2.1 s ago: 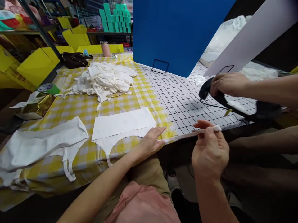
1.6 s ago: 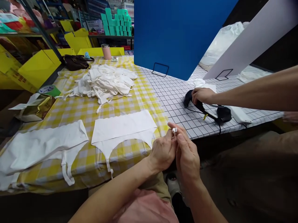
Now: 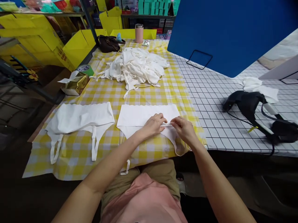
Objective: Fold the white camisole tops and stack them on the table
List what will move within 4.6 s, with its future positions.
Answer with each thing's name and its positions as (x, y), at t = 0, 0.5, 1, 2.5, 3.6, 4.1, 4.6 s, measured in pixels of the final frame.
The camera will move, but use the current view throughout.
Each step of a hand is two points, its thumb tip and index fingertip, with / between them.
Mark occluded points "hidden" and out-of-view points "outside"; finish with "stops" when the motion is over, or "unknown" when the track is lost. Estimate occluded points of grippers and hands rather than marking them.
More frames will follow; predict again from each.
left hand: (163, 126)/(166, 125) (163, 123)/(164, 124) (164, 122)/(164, 123) (162, 123)/(166, 124) (133, 129)/(134, 117) (133, 128)/(134, 117) (133, 129)/(140, 118)
right hand: (172, 123)/(170, 125) (169, 121)/(167, 123) (169, 121)/(167, 125) (182, 150)/(183, 146) (134, 175)/(134, 178) (125, 202)/(118, 220) (130, 153)/(128, 173)

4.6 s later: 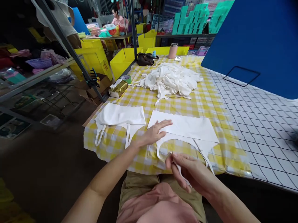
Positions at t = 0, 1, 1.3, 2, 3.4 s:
left hand: (167, 132)/(174, 124) (174, 134)/(177, 140) (174, 134)/(176, 139) (165, 128)/(167, 130) (168, 126)/(168, 128)
right hand: (171, 151)/(167, 169) (182, 135)/(178, 135) (176, 140)/(174, 135) (177, 132)/(173, 131) (173, 125)/(168, 127)

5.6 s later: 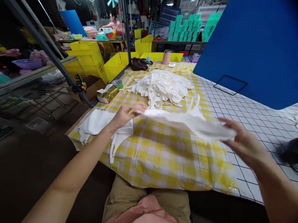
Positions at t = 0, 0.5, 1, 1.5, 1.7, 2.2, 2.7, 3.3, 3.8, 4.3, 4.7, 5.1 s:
white camisole top: (184, 121) (170, 153) (181, 169) (167, 147) (169, 145) (162, 147) stops
white camisole top: (102, 123) (102, 123) (102, 123) (102, 123) (102, 123) (108, 123) (109, 123) (113, 121) stops
left hand: (142, 114)/(145, 113) (130, 151)/(140, 152) (128, 147)/(136, 148) (127, 129)/(130, 132) (114, 119)/(119, 116) (94, 114)/(100, 113) (91, 115)/(91, 115) (94, 110)/(95, 106) (93, 114)/(94, 113) (92, 110)/(96, 111) (95, 111)/(96, 112) (93, 111)/(101, 112)

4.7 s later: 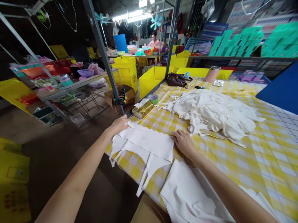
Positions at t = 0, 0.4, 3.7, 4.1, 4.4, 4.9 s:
white camisole top: (146, 142) (145, 142) (148, 156) (146, 143) stops
left hand: (128, 125)/(128, 125) (126, 125)/(133, 127) (145, 142)/(147, 130) (127, 127)/(128, 124) (128, 126)/(125, 125) (128, 122)/(127, 122)

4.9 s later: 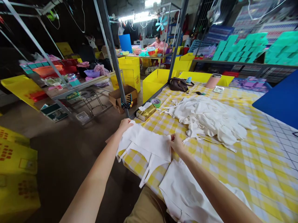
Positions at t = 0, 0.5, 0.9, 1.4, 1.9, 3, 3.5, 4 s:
white camisole top: (193, 193) (193, 193) (193, 193) (201, 199) (202, 197) (209, 202) (160, 174) (147, 143)
left hand: (132, 124)/(132, 124) (131, 123)/(132, 117) (174, 174)/(181, 170) (181, 178)/(180, 177) (174, 163)/(173, 164) (174, 167)/(166, 164) (115, 131)/(113, 130) (132, 123)/(132, 124)
right hand: (169, 141)/(169, 138) (173, 141)/(175, 135) (241, 205)/(231, 196) (240, 200)/(232, 197) (246, 195)/(248, 200) (251, 203)/(260, 215) (210, 179)/(208, 186) (171, 141)/(171, 145)

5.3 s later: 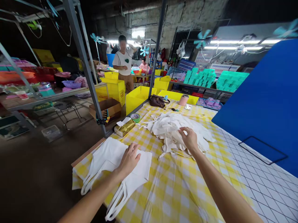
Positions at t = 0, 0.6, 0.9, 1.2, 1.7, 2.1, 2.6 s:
white camisole top: (177, 135) (178, 200) (176, 199) (176, 202) outside (189, 206) outside
left hand: (139, 153)/(141, 146) (158, 168)/(160, 156) (157, 160)/(160, 162) (157, 159)/(157, 161) (194, 215)/(189, 210) (152, 200)/(150, 203) (153, 199)/(159, 193)
right hand: (180, 131)/(179, 132) outside (191, 197)/(186, 195) (218, 222)/outside (179, 186)/(174, 183) outside (205, 220)/(197, 210)

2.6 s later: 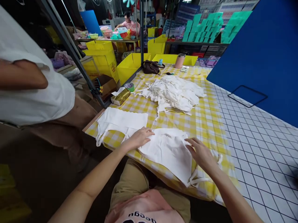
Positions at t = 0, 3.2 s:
white camisole top: (169, 152) (177, 153)
left hand: (150, 139)/(155, 136) (154, 132)/(148, 131)
right hand: (187, 144)/(183, 141) (211, 150)/(217, 154)

